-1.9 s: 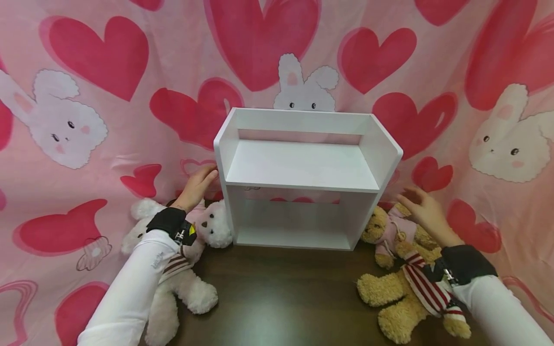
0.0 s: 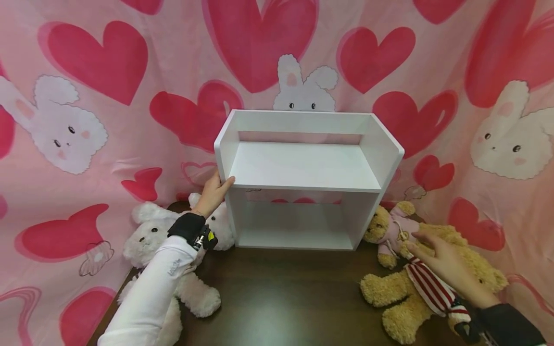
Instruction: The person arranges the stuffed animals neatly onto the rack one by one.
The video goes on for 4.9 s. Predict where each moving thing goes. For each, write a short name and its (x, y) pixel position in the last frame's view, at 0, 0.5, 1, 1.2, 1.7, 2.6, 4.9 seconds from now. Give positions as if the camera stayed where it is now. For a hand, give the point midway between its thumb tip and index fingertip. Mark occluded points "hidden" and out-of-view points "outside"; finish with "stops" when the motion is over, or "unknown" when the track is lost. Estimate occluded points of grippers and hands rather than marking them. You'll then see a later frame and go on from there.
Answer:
right hand: (413, 241) (419, 254) (427, 263) (429, 266) (444, 274) (460, 290) unknown

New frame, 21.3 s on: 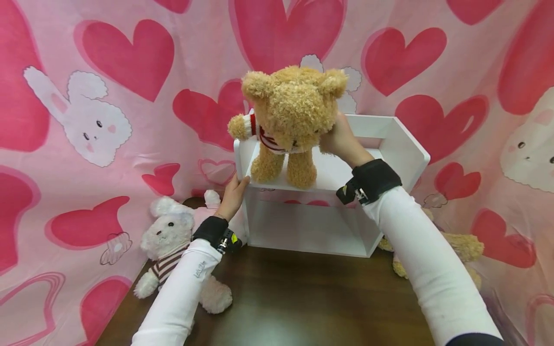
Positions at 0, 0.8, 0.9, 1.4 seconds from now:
right hand: (316, 120) (305, 120) (304, 121) (297, 124)

